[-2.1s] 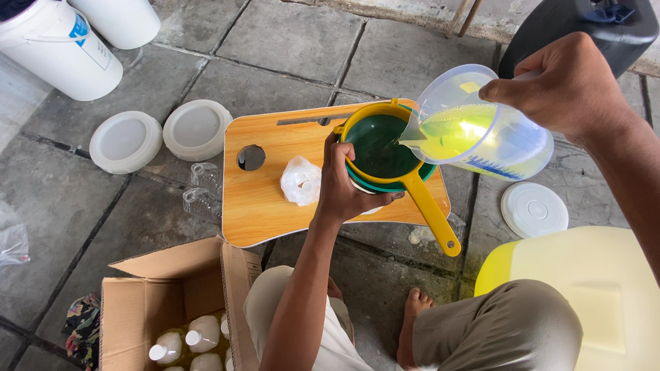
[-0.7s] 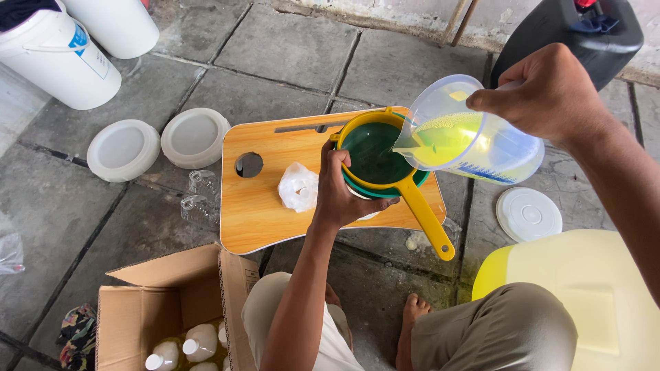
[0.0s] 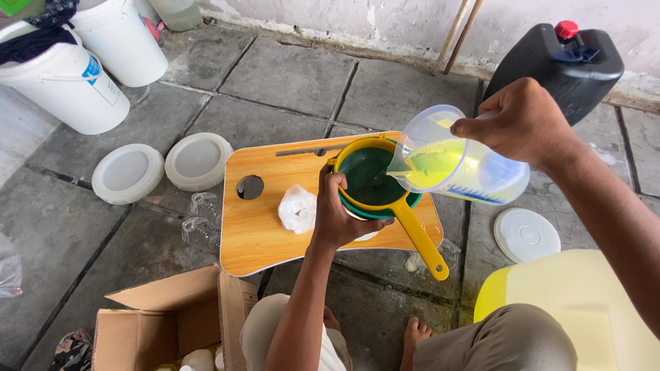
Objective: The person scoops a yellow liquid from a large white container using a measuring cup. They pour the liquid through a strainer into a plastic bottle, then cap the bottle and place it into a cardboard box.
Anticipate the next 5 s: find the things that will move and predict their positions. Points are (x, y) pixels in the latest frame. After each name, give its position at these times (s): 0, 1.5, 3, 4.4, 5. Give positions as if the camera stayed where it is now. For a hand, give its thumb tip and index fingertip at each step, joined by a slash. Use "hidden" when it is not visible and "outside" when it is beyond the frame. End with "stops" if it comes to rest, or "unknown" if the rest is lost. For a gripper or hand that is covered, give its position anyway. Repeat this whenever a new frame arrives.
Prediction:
right hand: (457, 129)/(504, 136) (454, 128)/(497, 141) (452, 129)/(488, 145) (449, 129)/(482, 147) (450, 130)/(493, 143)

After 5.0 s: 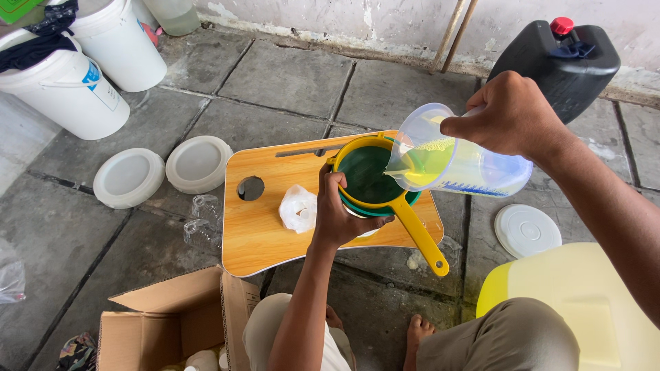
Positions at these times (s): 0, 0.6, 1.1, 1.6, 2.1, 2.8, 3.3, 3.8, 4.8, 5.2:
right hand: (447, 124)/(490, 136) (446, 124)/(485, 139) (446, 124)/(486, 138) (447, 126)/(493, 134) (446, 125)/(486, 139) (444, 123)/(472, 137) (446, 124)/(481, 139) stops

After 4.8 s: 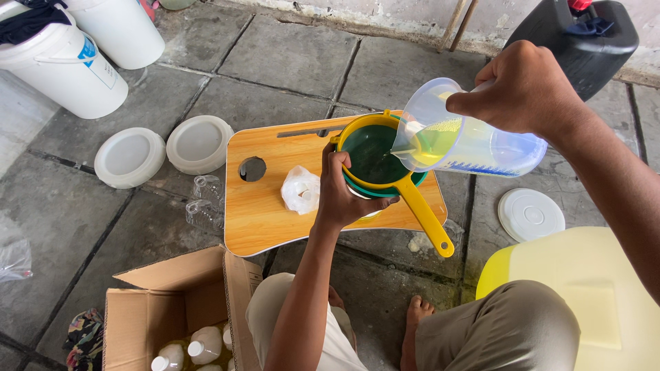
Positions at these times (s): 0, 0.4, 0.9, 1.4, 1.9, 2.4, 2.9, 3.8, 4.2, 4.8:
right hand: (455, 100)/(494, 117) (453, 101)/(491, 118) (455, 102)/(506, 108) (453, 101)/(496, 115) (455, 101)/(505, 107) (454, 101)/(501, 111) stops

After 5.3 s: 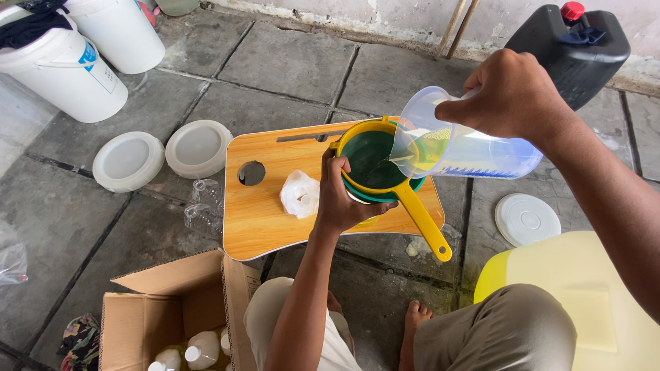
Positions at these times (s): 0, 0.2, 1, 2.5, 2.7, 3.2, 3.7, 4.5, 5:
right hand: (444, 109)/(496, 108) (441, 109)/(481, 116) (442, 111)/(490, 114) (440, 111)/(482, 114) (439, 111)/(479, 112) (436, 110)/(475, 111) stops

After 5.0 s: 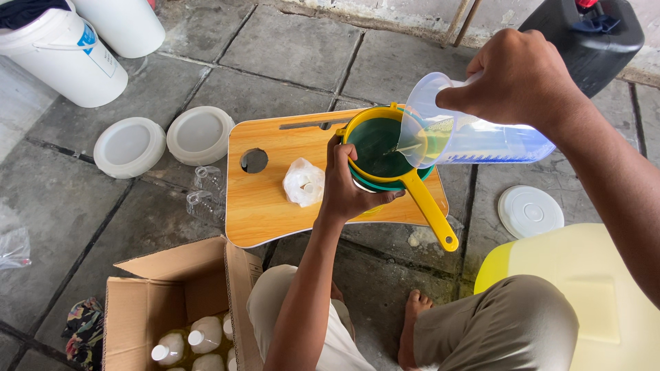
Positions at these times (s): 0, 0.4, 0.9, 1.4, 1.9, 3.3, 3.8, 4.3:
right hand: (445, 96)/(490, 92) (444, 96)/(478, 90) (442, 98)/(482, 93) (441, 98)/(472, 85) (441, 98)/(472, 85) (434, 96)/(470, 81) (430, 96)/(452, 76) (426, 101)/(445, 80)

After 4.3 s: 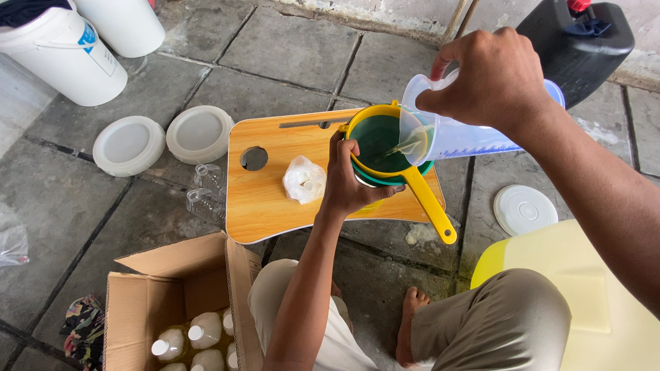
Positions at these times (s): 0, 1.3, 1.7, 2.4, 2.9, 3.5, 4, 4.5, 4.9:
clear plastic measuring cup: (477, 116) (475, 115) (476, 115) (468, 111) (467, 105) (466, 105) (461, 103) (464, 116) (482, 139)
left hand: (399, 190)/(358, 151) (399, 190)/(357, 154) (400, 190)/(358, 152) (397, 185)/(355, 150) (393, 179)/(351, 148) (392, 183)/(352, 149) (396, 185)/(360, 140) (393, 181)/(351, 128) (390, 192)/(338, 135)
right hand: (423, 97)/(441, 78) (405, 103)/(424, 76) (408, 107)/(421, 80) (409, 102)/(420, 78) (417, 92)/(429, 76) (412, 93)/(424, 73) (435, 84)/(446, 68) (496, 87)/(501, 85) (530, 110)/(551, 152)

